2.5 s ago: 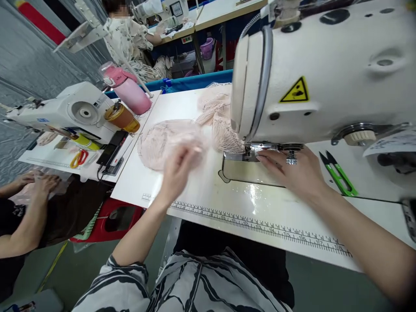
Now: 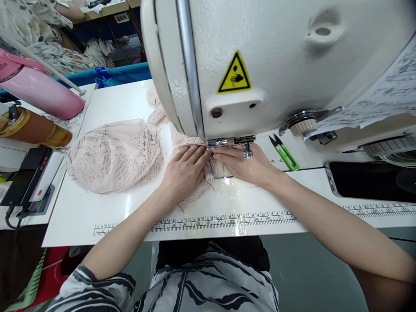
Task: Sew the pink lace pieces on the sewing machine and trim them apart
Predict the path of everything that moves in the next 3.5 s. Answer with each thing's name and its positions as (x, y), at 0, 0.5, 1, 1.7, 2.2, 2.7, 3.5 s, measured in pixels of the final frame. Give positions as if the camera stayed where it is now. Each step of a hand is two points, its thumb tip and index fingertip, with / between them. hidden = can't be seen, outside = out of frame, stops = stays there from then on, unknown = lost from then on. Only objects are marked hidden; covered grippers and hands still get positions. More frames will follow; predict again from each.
pink lace piece: (195, 176) (196, 175) (189, 170) (194, 160) (195, 158) stops
left hand: (204, 164)/(210, 150) (203, 164)/(209, 150) (184, 213)/(189, 209) (186, 166)/(197, 172) (199, 169)/(212, 156) (194, 167)/(210, 155) (194, 168)/(210, 152)
right hand: (226, 154)/(214, 158) (224, 154)/(215, 156) (228, 160)/(215, 168) (217, 170)/(213, 165) unknown

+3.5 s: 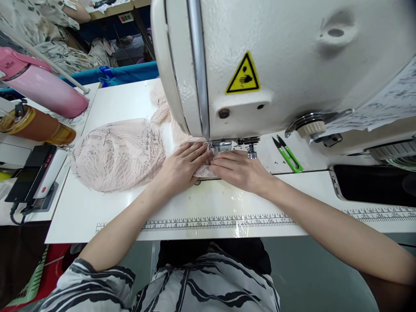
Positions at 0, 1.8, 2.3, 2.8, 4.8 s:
left hand: (196, 168)/(212, 152) (198, 166)/(211, 155) (199, 166)/(209, 151) (204, 167)/(208, 152) (195, 165)/(205, 156)

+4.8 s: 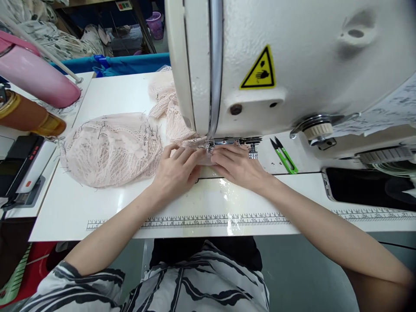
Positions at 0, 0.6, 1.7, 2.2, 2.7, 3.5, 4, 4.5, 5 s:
pink lace piece: (191, 146) (192, 151) (191, 146) (190, 144) (189, 143) (187, 140) (185, 137) (185, 136) (184, 134)
left hand: (194, 163)/(204, 154) (195, 168)/(200, 171) (200, 173)/(211, 154) (206, 173)/(212, 152) (206, 171)/(213, 152) (200, 165)/(208, 165) (198, 161)/(205, 160) (198, 161)/(206, 156) (201, 164)/(211, 153)
right hand: (215, 161)/(213, 164) (207, 173)/(207, 178) (210, 173)/(207, 177) unknown

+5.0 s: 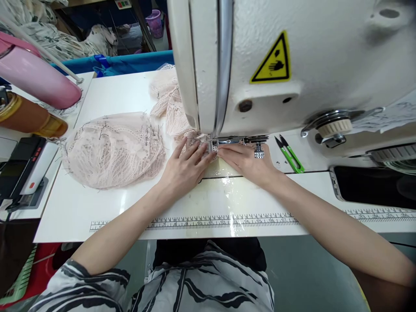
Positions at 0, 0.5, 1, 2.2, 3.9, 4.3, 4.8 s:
pink lace piece: (114, 150) (114, 150) (114, 150) (114, 150) hidden (209, 192) (207, 184)
left hand: (204, 164)/(214, 152) (205, 163)/(214, 150) (207, 163)/(212, 147) (206, 162)/(211, 144) unknown
right hand: (225, 152)/(220, 152) (221, 146)/(220, 150) (219, 160)/(216, 154) (221, 154)/(218, 146) (227, 149)/(223, 151) (234, 147)/(225, 146) (229, 153)/(217, 154)

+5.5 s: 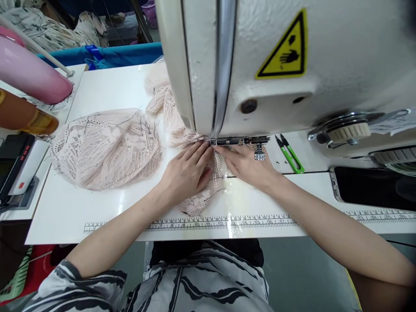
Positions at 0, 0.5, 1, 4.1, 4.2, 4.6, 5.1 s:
pink lace piece: (202, 181) (202, 181) (203, 181) (195, 157) (194, 156) (195, 155) (193, 153)
left hand: (211, 168)/(213, 148) (211, 168)/(213, 148) (211, 168)/(213, 150) (208, 177)/(215, 158) (209, 177)/(215, 158) (209, 176)/(217, 157) (200, 168)/(209, 165)
right hand: (224, 153)/(213, 148) (225, 154)/(211, 147) (233, 152)/(218, 153) unknown

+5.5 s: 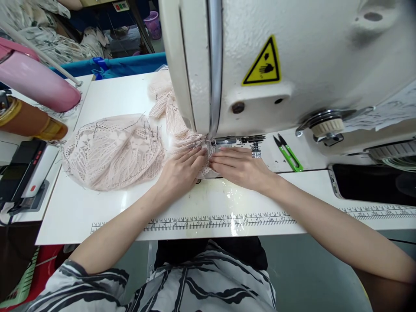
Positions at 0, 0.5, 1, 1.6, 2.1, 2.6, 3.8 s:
pink lace piece: (194, 153) (193, 151) (193, 149) (192, 148) (194, 147) (194, 147) (189, 143)
left hand: (198, 164)/(207, 158) (199, 164)/(207, 155) (205, 167)/(213, 154) (205, 167)/(216, 155) (199, 167)/(209, 156) (202, 168)/(213, 154) (208, 165)/(211, 151)

